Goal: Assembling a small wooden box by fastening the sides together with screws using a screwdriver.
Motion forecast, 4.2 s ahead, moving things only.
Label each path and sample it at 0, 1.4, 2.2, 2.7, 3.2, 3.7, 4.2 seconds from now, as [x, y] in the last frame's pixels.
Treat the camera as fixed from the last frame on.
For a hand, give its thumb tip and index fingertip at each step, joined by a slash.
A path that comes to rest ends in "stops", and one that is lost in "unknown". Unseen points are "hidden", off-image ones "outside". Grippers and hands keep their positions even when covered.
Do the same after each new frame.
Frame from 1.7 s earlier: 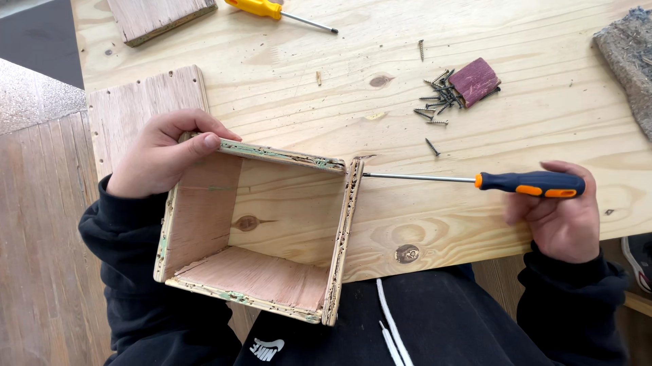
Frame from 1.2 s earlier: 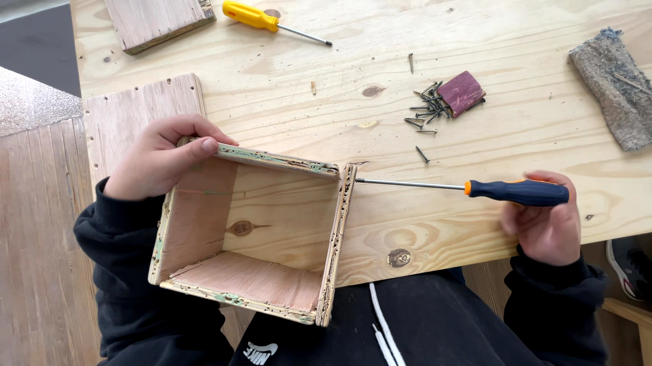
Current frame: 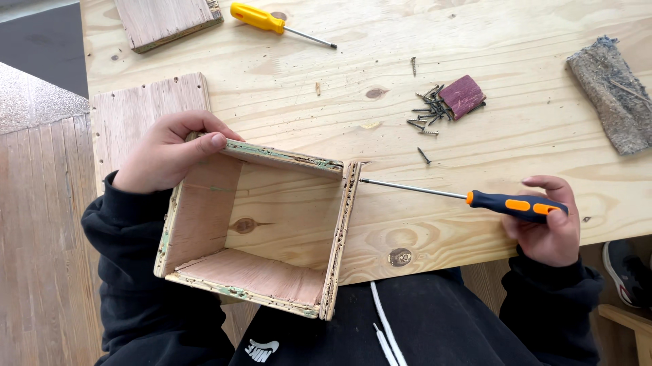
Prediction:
open plywood box: [259, 227] [279, 232] [262, 217] [262, 217] [262, 217] [266, 207] [269, 199]
navy and orange screwdriver: [484, 200] [370, 142] [394, 180] [455, 147] [479, 166] [506, 211] [503, 244]
left hand: [227, 138]/[236, 141] [324, 211]/[356, 191] unknown
right hand: [554, 213]/[528, 183] [362, 181]/[365, 175] [404, 232]/[409, 182] [501, 191]/[487, 161] [558, 187]/[511, 172] [589, 221]/[540, 210] [591, 237]/[540, 232]

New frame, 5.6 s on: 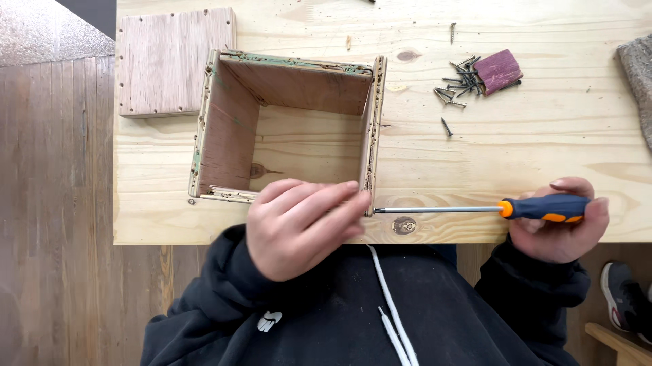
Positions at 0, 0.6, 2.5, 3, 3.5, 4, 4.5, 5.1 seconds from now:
navy and orange screwdriver: [515, 208] [517, 193] [530, 197] [527, 201] [531, 208] [525, 211] [533, 207] [519, 211]
left hand: [353, 225]/[351, 201] [165, 230]/[167, 236] unknown
right hand: [605, 205]/[558, 188] [602, 193]/[565, 155] [616, 202]/[580, 171] [625, 212]/[587, 171] [610, 213]/[601, 186] [610, 221]/[586, 184] [625, 222]/[584, 182] [607, 207]/[562, 201]

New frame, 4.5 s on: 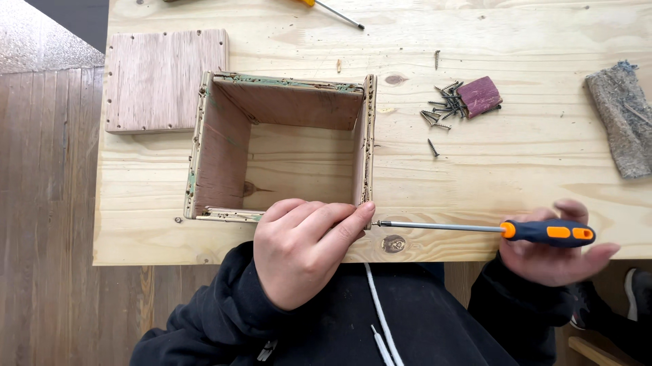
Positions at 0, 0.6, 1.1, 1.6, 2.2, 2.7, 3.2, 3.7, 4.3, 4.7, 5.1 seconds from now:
navy and orange screwdriver: [517, 230] [505, 234] [506, 235] [505, 229] [503, 218] [500, 228] [501, 231] [495, 229] [515, 237] [495, 241] [501, 241]
right hand: [602, 244]/[563, 206] [585, 230]/[545, 224] [596, 238]/[545, 224] [593, 223]/[535, 217] [535, 199]/[542, 220] [523, 196]/[506, 228] [525, 209]/[519, 231] [515, 208]/[511, 227] [546, 227]/[540, 227] [523, 215]/[512, 237] [522, 219]/[519, 242]

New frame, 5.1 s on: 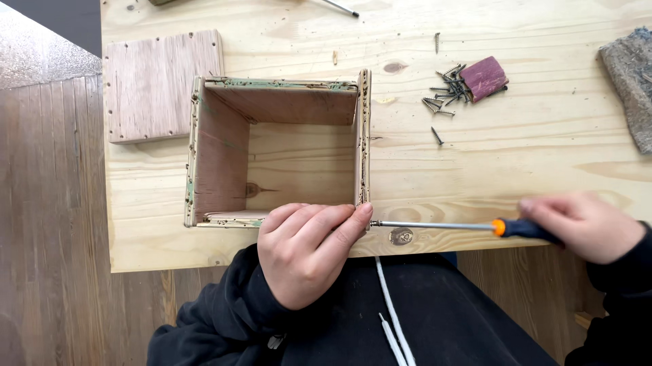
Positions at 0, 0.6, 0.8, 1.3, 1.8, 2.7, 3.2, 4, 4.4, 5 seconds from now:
open plywood box: [279, 153] [272, 156] [273, 156] [271, 155] [275, 154] [273, 152] [272, 153] [271, 158] [272, 156] [265, 160]
navy and orange screwdriver: [508, 228] [524, 224] [531, 226] [530, 222] [507, 224] [523, 221] [516, 222] [524, 222] [523, 219] [583, 214]
right hand: [530, 205]/[528, 228] [641, 192]/[558, 214] outside/[564, 217] [616, 235]/[608, 202] [589, 204]/[538, 210] [604, 231]/[591, 201] [577, 215]/[566, 206] [595, 234]/[593, 206] [593, 223]/[584, 198] outside/[617, 204]

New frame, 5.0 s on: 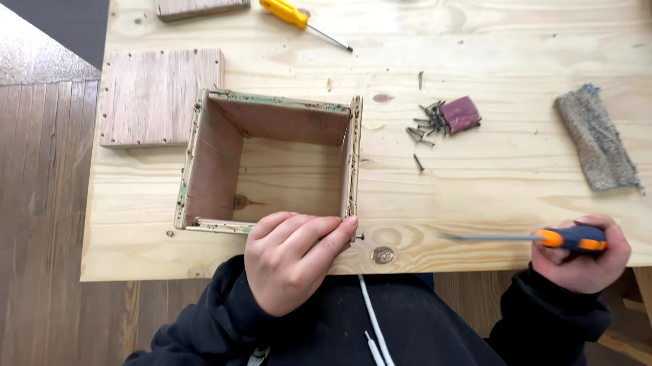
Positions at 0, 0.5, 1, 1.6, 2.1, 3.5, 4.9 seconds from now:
navy and orange screwdriver: [550, 238] [613, 294] [490, 246] [479, 244] [478, 251] [480, 243] [481, 244]
right hand: [608, 231]/[579, 230] [591, 229]/[572, 242] [532, 234]/[555, 239] [548, 239]/[527, 242] [543, 253]/[526, 246] [554, 247]/[525, 225] [544, 245]/[522, 231]

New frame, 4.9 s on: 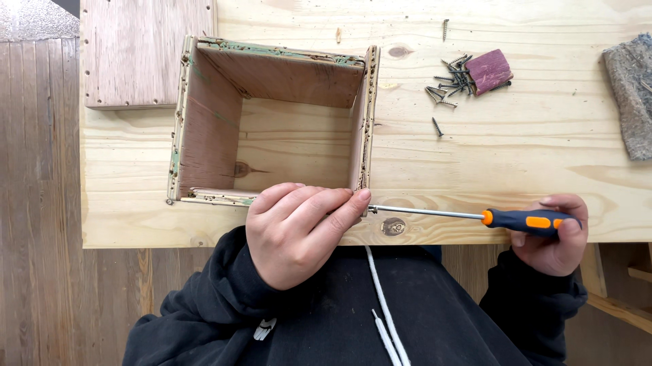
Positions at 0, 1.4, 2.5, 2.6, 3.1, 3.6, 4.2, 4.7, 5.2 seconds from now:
navy and orange screwdriver: [497, 219] [485, 227] [489, 226] [485, 230] [482, 223] [481, 228] [480, 225] [487, 206] [489, 213]
right hand: [569, 221]/[545, 206] [544, 241]/[534, 218] [510, 201]/[503, 228] [491, 214]/[502, 244] [489, 193]/[490, 230] [485, 203]/[488, 232] [483, 198]/[488, 235] [557, 156]/[528, 175] [532, 236]/[522, 203]

